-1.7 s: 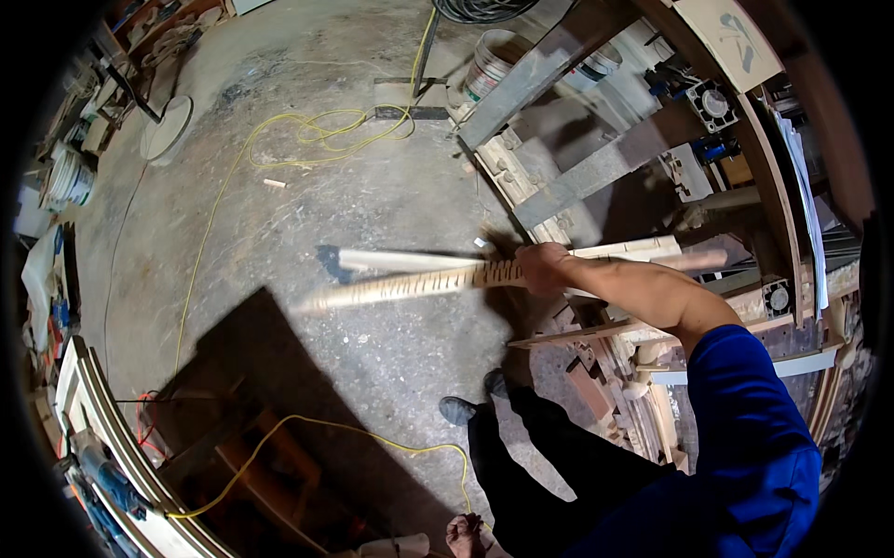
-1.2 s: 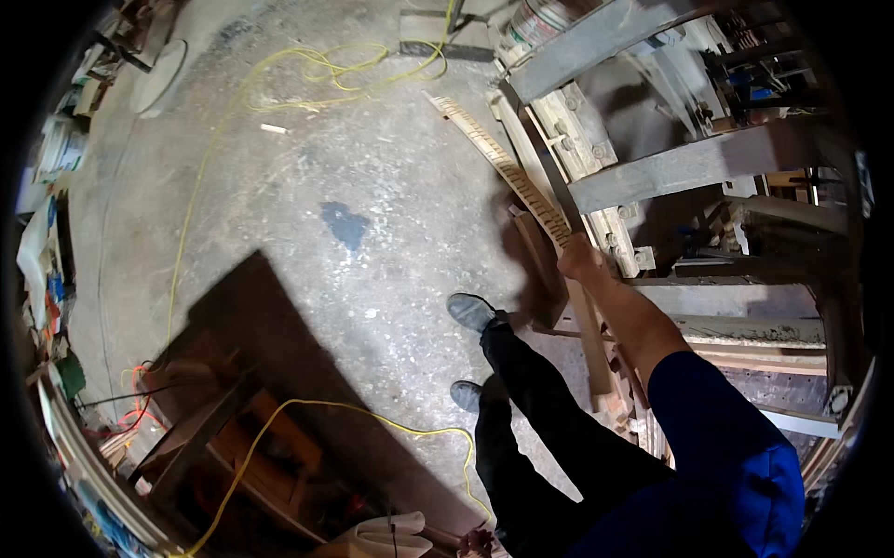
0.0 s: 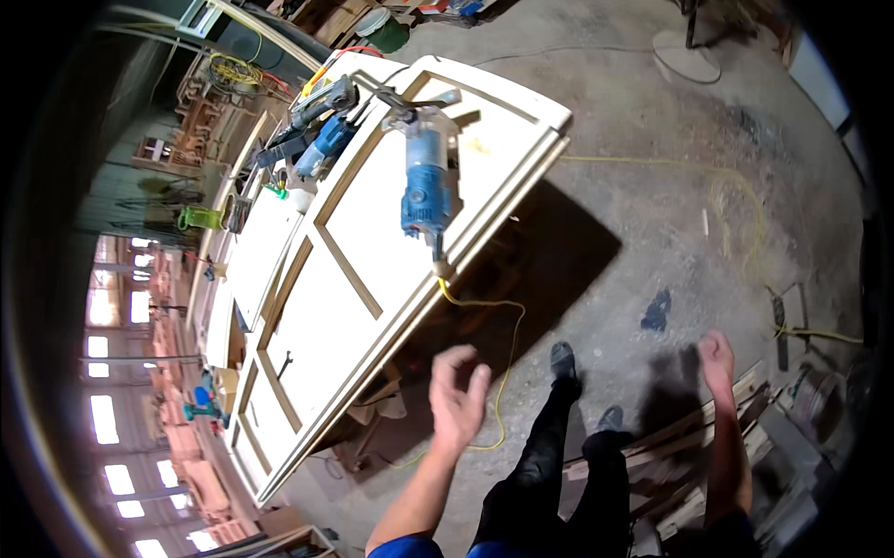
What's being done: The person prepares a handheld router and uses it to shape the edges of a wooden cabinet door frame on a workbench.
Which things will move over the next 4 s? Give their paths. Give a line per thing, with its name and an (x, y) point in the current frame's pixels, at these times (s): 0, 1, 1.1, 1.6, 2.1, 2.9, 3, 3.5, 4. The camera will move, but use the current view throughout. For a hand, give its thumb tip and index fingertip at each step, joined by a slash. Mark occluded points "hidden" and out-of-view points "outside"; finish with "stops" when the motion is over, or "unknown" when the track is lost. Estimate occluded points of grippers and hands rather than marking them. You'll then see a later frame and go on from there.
blue trim router with clear base and edge guide: (426, 179) (458, 136) (503, 117) (646, 91) (650, 90) (659, 83) (649, 68) (620, 78) (600, 70)
yellow power cord: (489, 303) (409, 303) (456, 287) (747, 228) (723, 222) (708, 189) (696, 159) (680, 154) (657, 126)
left hand: (485, 368)/(471, 352) (472, 190)/(455, 196) (535, 165)/(506, 178) (717, 99)/(679, 27) (687, 86)/(684, 50) (567, 127)/(523, 95) (580, 161)/(522, 117) (618, 174)/(544, 137) (606, 170)/(547, 130)
right hand: (702, 344)/(707, 332) (470, 103)/(448, 101) (506, 88)/(485, 87) (666, 153)/(629, 110) (644, 131)/(632, 126) (645, 141)/(614, 91) (636, 137)/(604, 80) (611, 147)/(581, 97) (606, 140)/(573, 88)

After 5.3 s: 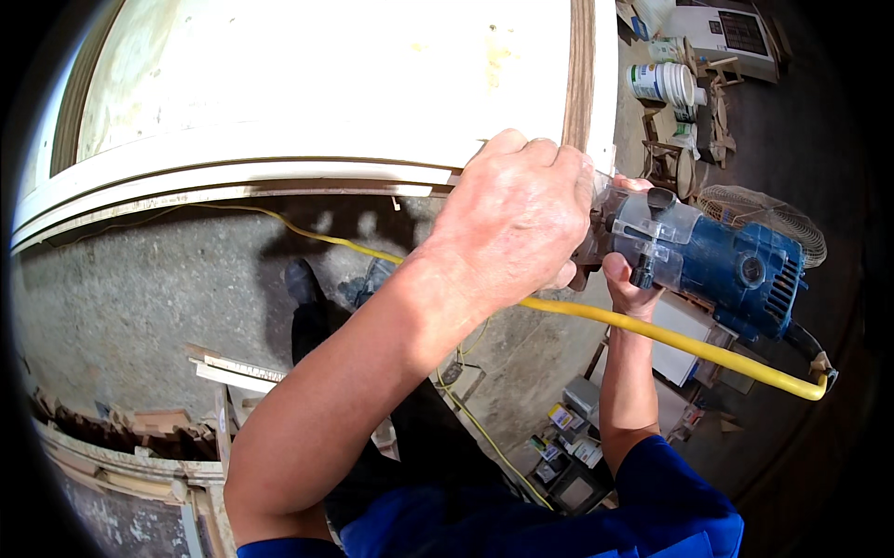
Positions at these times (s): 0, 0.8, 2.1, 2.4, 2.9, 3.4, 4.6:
blue trim router with clear base and edge guide: (698, 255) (702, 254) (701, 255) (677, 289) (643, 329) (671, 270) (695, 256)
yellow power cord: (657, 332) (655, 328) (662, 335) (641, 371) (590, 401) (638, 376) (656, 355)
left hand: (551, 258)/(570, 169) (552, 247)/(571, 163) (551, 260)/(570, 169) (541, 285)/(562, 168) (510, 281)/(556, 159) (542, 282)/(571, 159) (554, 257)/(568, 162)
right hand: (604, 259)/(647, 189) (606, 258)/(653, 185) (596, 255)/(648, 188) (597, 303)/(645, 228) (580, 334)/(626, 276) (595, 283)/(639, 210) (599, 267)/(651, 185)

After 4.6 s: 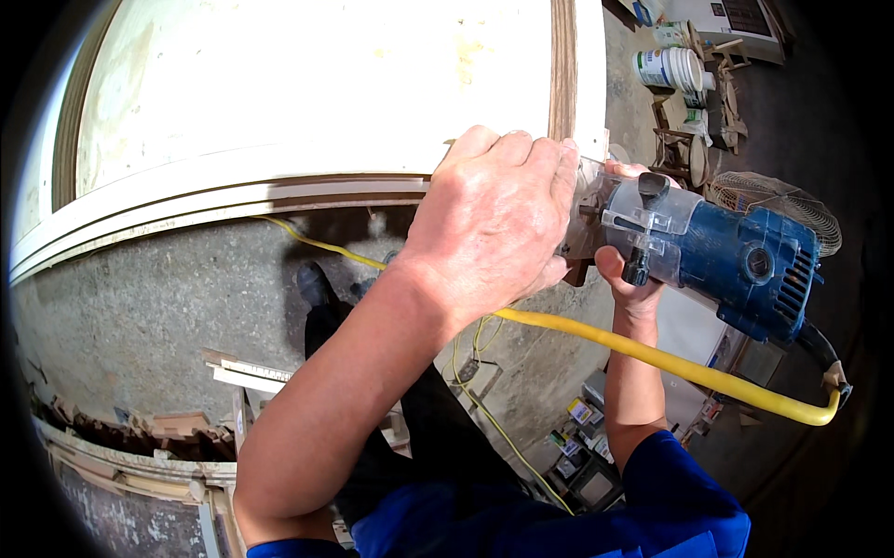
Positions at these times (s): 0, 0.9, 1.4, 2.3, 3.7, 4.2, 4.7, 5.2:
left hand: (548, 254)/(556, 154) (550, 251)/(557, 155) (550, 250)/(556, 155) (548, 244)/(554, 151) (549, 236)/(554, 147) stops
right hand: (593, 264)/(649, 173) (592, 253)/(638, 175) (593, 251)/(638, 176) (592, 246)/(641, 172) (594, 237)/(641, 166) stops

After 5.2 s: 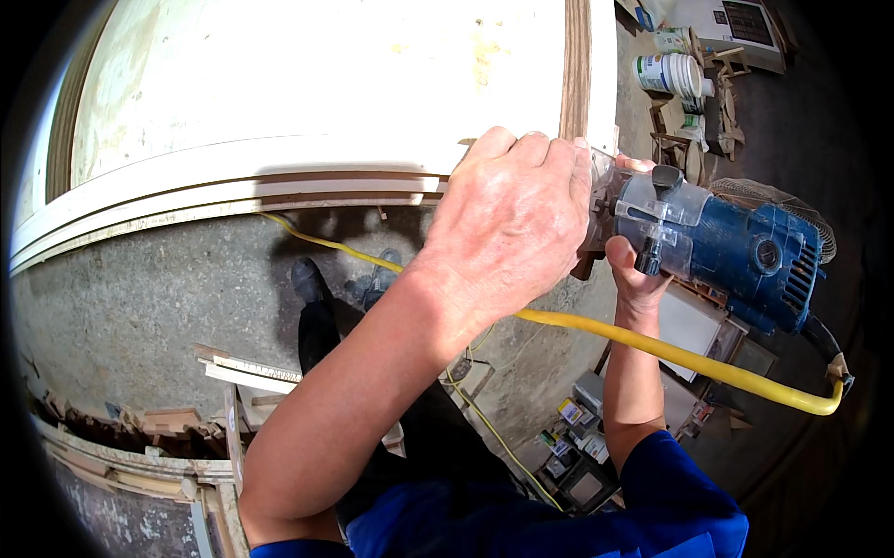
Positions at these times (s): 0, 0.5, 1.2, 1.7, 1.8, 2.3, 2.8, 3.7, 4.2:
blue trim router with clear base and edge guide: (705, 243) (706, 242) (704, 244) (686, 268) (672, 290) (647, 340) (638, 339) (653, 335) (684, 350)
yellow power cord: (664, 349) (664, 351) (663, 353) (653, 375) (631, 393) (584, 400) (569, 407) (551, 458) (585, 532)
left hand: (554, 239)/(566, 150) (555, 241)/(565, 152) (557, 242)/(566, 152) (549, 277)/(568, 163) (552, 299)/(561, 154) (518, 239)/(544, 148) (551, 179)/(505, 160) (583, 191)/(552, 197) (719, 384)/(664, 342)
right hand: (601, 242)/(648, 170) (601, 243)/(652, 171) (599, 244)/(647, 175) (589, 288)/(648, 206) (586, 308)/(641, 226) (587, 352)/(634, 287) (592, 357)/(633, 291) (643, 315)/(659, 285) (691, 300)/(709, 284)

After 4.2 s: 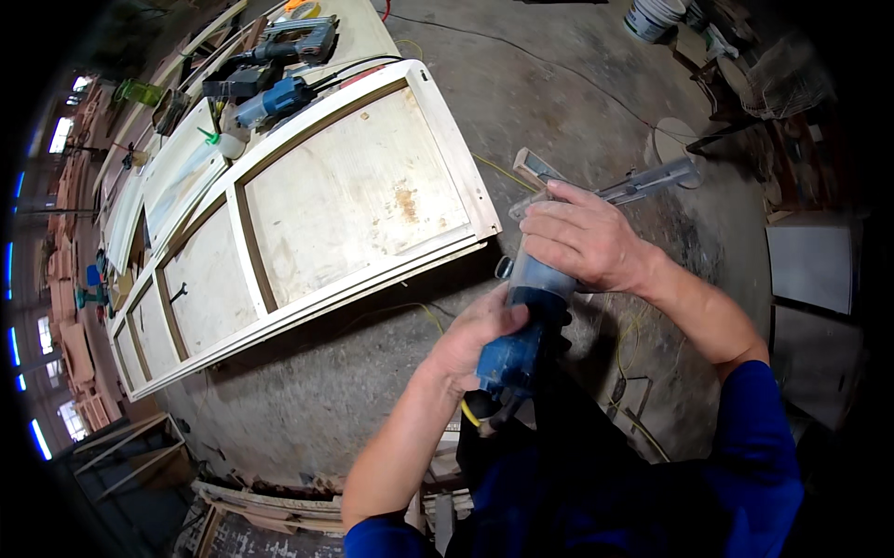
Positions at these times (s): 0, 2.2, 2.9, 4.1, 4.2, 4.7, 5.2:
blue trim router with clear base and edge guide: (535, 290) (331, 180) (329, 213) (325, 221) (328, 219) (333, 217) (339, 219)
left hand: (523, 301)/(550, 291) (337, 288)/(294, 247) (335, 263)/(321, 233) (312, 215)/(313, 212) (322, 204)/(321, 202) (345, 205)/(334, 197) (358, 208)/(325, 196)
right hand: (549, 254)/(531, 240) (322, 138)/(320, 152) (319, 220)/(331, 207) (314, 223)/(354, 215) (315, 223)/(354, 215) (325, 224)/(353, 212) (338, 246)/(351, 230)

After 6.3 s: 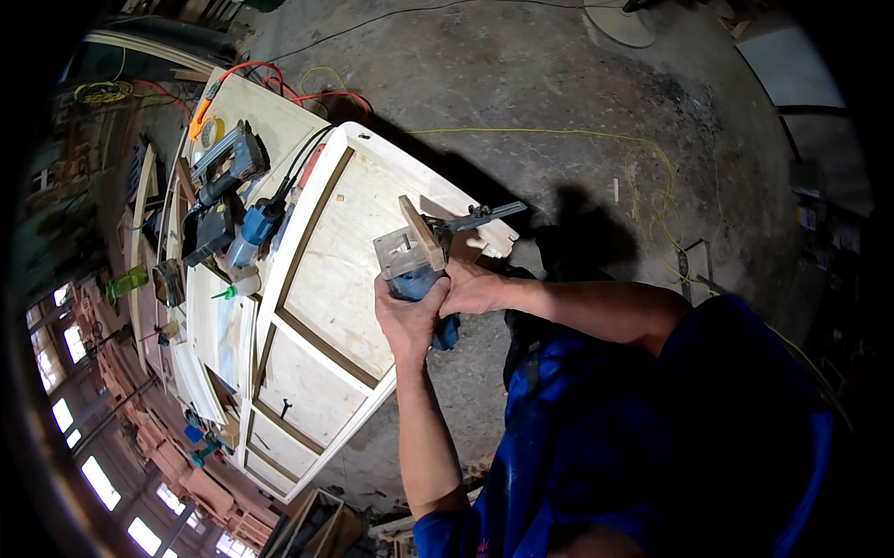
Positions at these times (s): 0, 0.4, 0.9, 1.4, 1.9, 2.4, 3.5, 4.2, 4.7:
blue trim router with clear base and edge guide: (422, 283) (418, 283) (429, 284) (371, 220) (381, 197) (396, 194) (398, 192) (379, 214) (389, 212)
yellow power cord: hidden hidden hidden (405, 363) (312, 286) (352, 278) (328, 313) stops
left hand: (446, 279)/(411, 267) (439, 279)/(401, 266) (476, 330)/(446, 310) (396, 434)/(391, 437) (287, 288)/(266, 284) (364, 236)/(365, 210) (411, 208)/(377, 178) (449, 187)/(463, 184) (457, 184)/(464, 178)
right hand: (437, 311)/(423, 269) (434, 308)/(427, 279) (419, 303)/(398, 268) (370, 231)/(359, 208) (376, 200)/(375, 181) (383, 198)/(391, 185) (493, 162)/(508, 168) (466, 185)/(478, 190) (488, 197)/(507, 193)

